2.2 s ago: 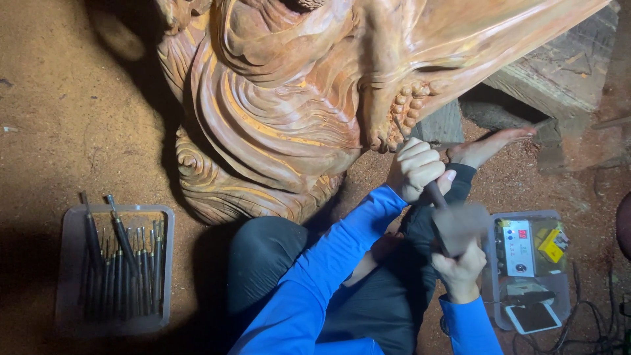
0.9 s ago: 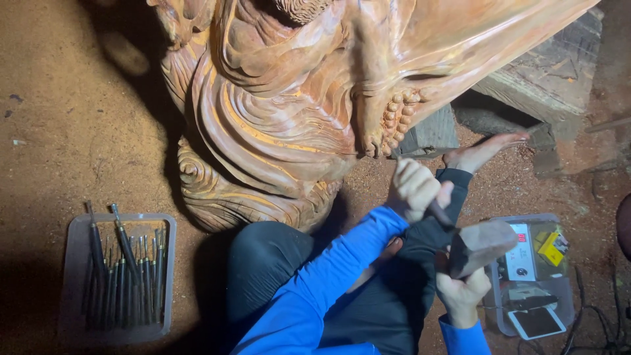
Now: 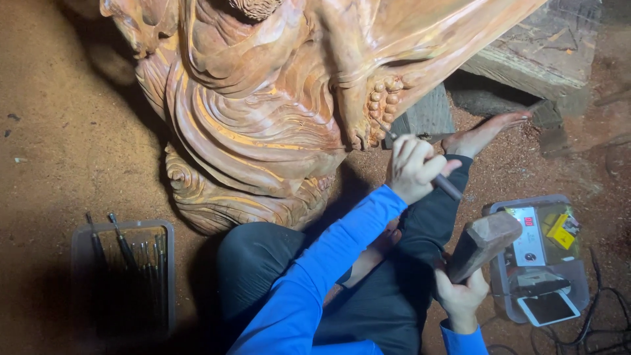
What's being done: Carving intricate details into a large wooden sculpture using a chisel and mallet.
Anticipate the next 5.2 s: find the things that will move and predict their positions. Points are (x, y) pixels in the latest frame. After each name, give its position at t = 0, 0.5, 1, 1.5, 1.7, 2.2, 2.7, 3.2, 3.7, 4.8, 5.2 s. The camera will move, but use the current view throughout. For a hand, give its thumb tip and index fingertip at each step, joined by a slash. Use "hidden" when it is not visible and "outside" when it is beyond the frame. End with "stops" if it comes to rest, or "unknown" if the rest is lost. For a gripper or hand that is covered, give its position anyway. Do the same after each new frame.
dark-handled chisel: (422, 163) (419, 163) (410, 158) (402, 165) (396, 162) (394, 159) (388, 165) outside (405, 219) (404, 191) (409, 188)
wooden mallet: (477, 251) (466, 230) (460, 222) (469, 256) (475, 263) (448, 225) (441, 220) (428, 241) (449, 244) (415, 248) (419, 244)
left hand: (459, 162)/(437, 166) (456, 162)/(438, 169) (442, 151)/(426, 163) (429, 157)/(413, 167) (424, 151)/(407, 165) (420, 149)/(406, 161) (415, 152)/(403, 164) outside (426, 239)/(419, 231) (427, 200)/(411, 197) (434, 197)/(416, 196)
right hand: (440, 265)/(453, 257) (434, 255)/(447, 244) (430, 249)/(443, 233) (430, 238)/(437, 244) (432, 238)/(441, 239) (431, 243)/(444, 224) (426, 244)/(440, 233) (411, 265)/(416, 261) (424, 269)/(435, 257) (381, 229)/(388, 238) (383, 235)/(387, 244)

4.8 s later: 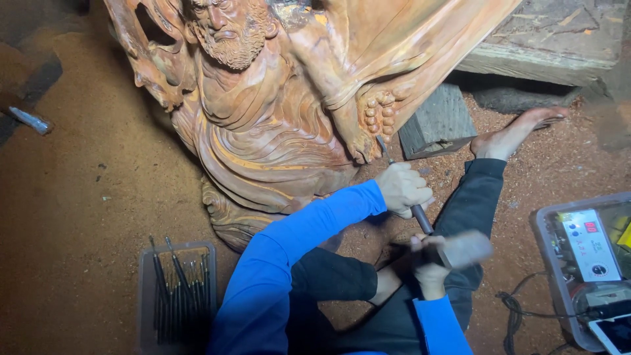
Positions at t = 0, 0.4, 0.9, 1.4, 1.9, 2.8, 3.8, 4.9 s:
dark-handled chisel: (407, 191) (408, 188) (414, 155) (355, 112) (383, 151) (367, 148) (353, 153) hidden
wooden mallet: (452, 252) (452, 246) (451, 250) (453, 242) (444, 218) (447, 193) (433, 212) (380, 184)
left hand: (431, 198)/(417, 197) (434, 193)/(418, 195) (412, 157)/(428, 152) (376, 119)/(370, 111) (384, 153)/(402, 144) (383, 153)/(388, 145) (366, 147)/(369, 138) (370, 159)/(379, 156)
right hand: (412, 235)/(421, 243) (411, 239)/(417, 249) (415, 257)/(416, 262) (415, 251)/(416, 260) (417, 248)/(426, 243) (448, 243)/(476, 209) (433, 264)/(458, 230) (394, 248)/(407, 221)

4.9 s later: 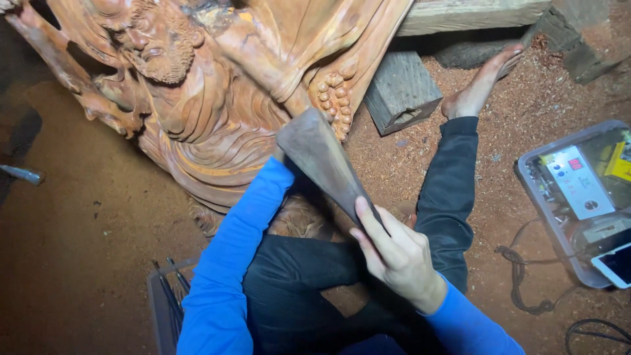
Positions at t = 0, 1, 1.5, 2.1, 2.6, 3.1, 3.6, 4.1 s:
dark-handled chisel: hidden (362, 172) (350, 169) (371, 211) (297, 219) (362, 164) (402, 176) (374, 128)
wooden mallet: (330, 171) (468, 233) (419, 218) (466, 265) (460, 205) (481, 217) (486, 202) (489, 153)
left hand: (328, 148)/(335, 143) (382, 180)/(373, 178) (372, 180)/(360, 176) (391, 234)/(391, 224) (321, 230)/(322, 224) (389, 174)/(377, 174) (435, 181)/(420, 174) (402, 102)/(387, 127)
right hand: (357, 231)/(360, 202) (438, 268)/(444, 263) (416, 231)/(422, 218) (420, 243)/(433, 223) (452, 253)/(458, 249) (458, 256)/(462, 259) (463, 240)/(467, 243) (457, 203)/(464, 202)

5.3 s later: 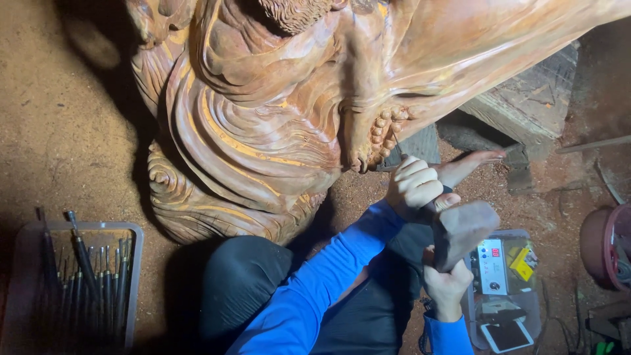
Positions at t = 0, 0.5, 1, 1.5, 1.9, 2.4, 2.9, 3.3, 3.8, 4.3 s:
dark-handled chisel: (419, 189) (414, 187) (409, 181) (404, 195) (375, 184) (373, 174) (376, 170) (377, 170) (383, 173) (387, 174)
wooden mallet: (458, 237) (460, 261) (437, 232) (412, 247) (402, 259) (388, 263) (382, 262) (353, 266) (350, 229) (351, 235)
left hand: (458, 192)/(431, 197) (453, 191)/(428, 195) (438, 174)/(422, 181) (426, 178)/(417, 182) (392, 178)/(400, 163) (390, 167)/(397, 159) (392, 163)/(399, 154) (391, 166)/(398, 156) (396, 165)/(401, 157) (403, 164)/(404, 156)
right hand: (428, 256)/(436, 250) (432, 255)/(436, 253) (424, 262)/(436, 250) (409, 279)/(417, 266) (383, 291)/(393, 280) (363, 292)/(367, 289) (361, 298)/(373, 282) (362, 304)/(373, 295) (368, 273)/(380, 268) (369, 276)/(381, 272)

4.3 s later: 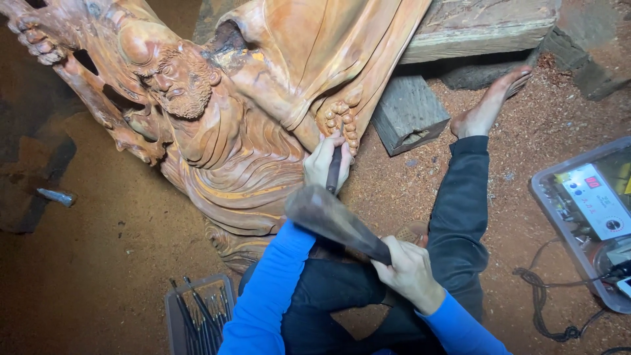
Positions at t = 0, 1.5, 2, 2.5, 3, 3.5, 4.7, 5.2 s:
dark-handled chisel: (335, 163) (351, 214) (384, 240) (410, 124) (409, 95) (420, 92) (396, 86) (385, 68)
wooden mallet: (338, 225) (471, 247) (473, 245) (564, 168) (529, 109) (552, 95) (526, 61) (501, 39)
left hand: (345, 146)/(341, 140) (365, 202)/(366, 194) (395, 249)/(406, 235) (446, 110)/(433, 117) (438, 89)/(427, 91) (451, 87)/(437, 83) (410, 79)/(403, 75) (433, 77)/(387, 41)
right hand: (374, 254)/(380, 246) (463, 282)/(468, 281) (468, 275)/(470, 275) (498, 198)/(512, 187) (508, 157)/(510, 138) (517, 142)/(524, 128) (522, 118)/(530, 107) (520, 92)/(536, 71)

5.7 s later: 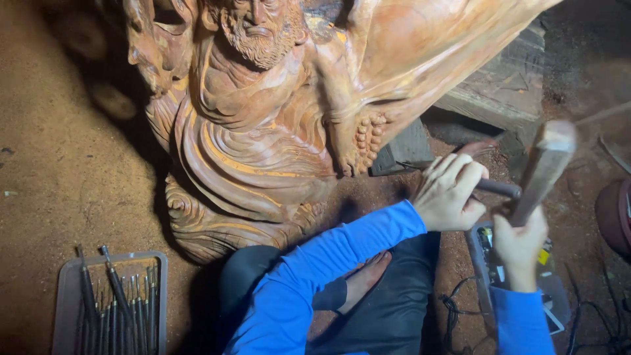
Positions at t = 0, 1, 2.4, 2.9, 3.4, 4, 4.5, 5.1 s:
dark-handled chisel: (468, 181) (337, 160) (359, 176) (361, 172) (362, 159) (356, 152) (360, 145) (352, 160)
wooden mallet: (539, 176) (406, 256) (345, 246) (339, 257) (349, 241) (349, 220) (351, 207) (352, 260)
left hand: (473, 197)/(480, 176) (358, 160)/(347, 150) (368, 167)/(374, 158) (372, 162)/(378, 154) (376, 152)/(383, 142) (372, 150)/(380, 141) (375, 146)/(382, 136) (368, 154)/(374, 140)
right hand: (499, 215)/(508, 201) (400, 280)/(406, 280) (371, 270)/(375, 246) (369, 280)/(375, 253) (365, 277)/(376, 253) (361, 266)/(370, 239) (361, 256)/(372, 230) (359, 301)/(366, 275)

